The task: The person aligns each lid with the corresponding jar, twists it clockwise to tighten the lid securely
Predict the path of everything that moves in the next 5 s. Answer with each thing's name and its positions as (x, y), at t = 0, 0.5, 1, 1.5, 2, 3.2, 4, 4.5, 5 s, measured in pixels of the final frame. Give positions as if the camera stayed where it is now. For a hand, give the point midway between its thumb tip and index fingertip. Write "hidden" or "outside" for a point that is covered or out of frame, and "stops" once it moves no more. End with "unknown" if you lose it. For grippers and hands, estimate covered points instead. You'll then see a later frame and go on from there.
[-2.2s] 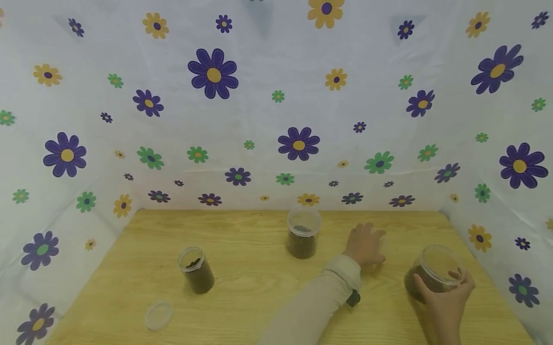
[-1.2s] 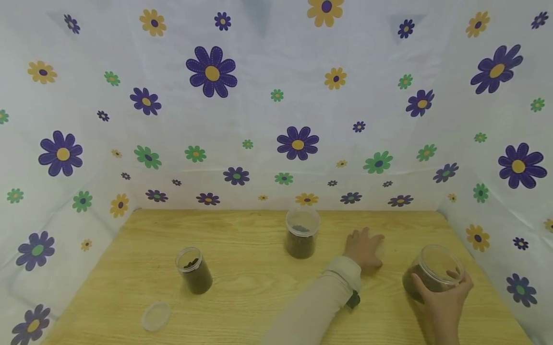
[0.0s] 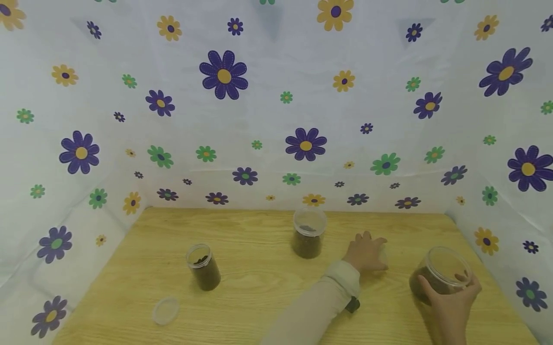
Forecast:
wide clear jar with dark contents: (439, 276) (439, 276) (438, 276) (432, 276) (427, 276) (395, 280) (368, 284) (360, 284) (357, 286)
large clear plastic lid: (379, 255) (381, 255) (381, 254) (379, 258) (371, 262) (346, 273) (328, 271) (333, 275) (339, 275)
left hand: (372, 248) (375, 249) (372, 247) (370, 250) (364, 253) (339, 263) (322, 261) (328, 265) (337, 268)
right hand: (426, 265) (425, 264) (424, 264) (417, 264) (411, 267) (377, 272) (353, 279) (344, 279) (341, 278)

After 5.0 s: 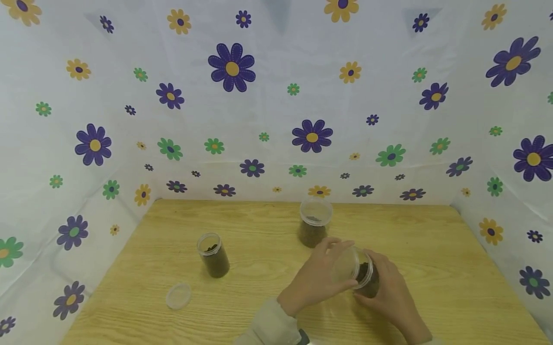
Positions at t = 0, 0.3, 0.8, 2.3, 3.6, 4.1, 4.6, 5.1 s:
wide clear jar with dark contents: (362, 274) (360, 275) (356, 273) (354, 274) (348, 274) stops
large clear plastic lid: (345, 264) (348, 265) (344, 266) (337, 264) stops
left hand: (342, 256) (345, 257) (341, 259) (332, 256) stops
right hand: (346, 267) (344, 266) (338, 265) (341, 268) (333, 267) stops

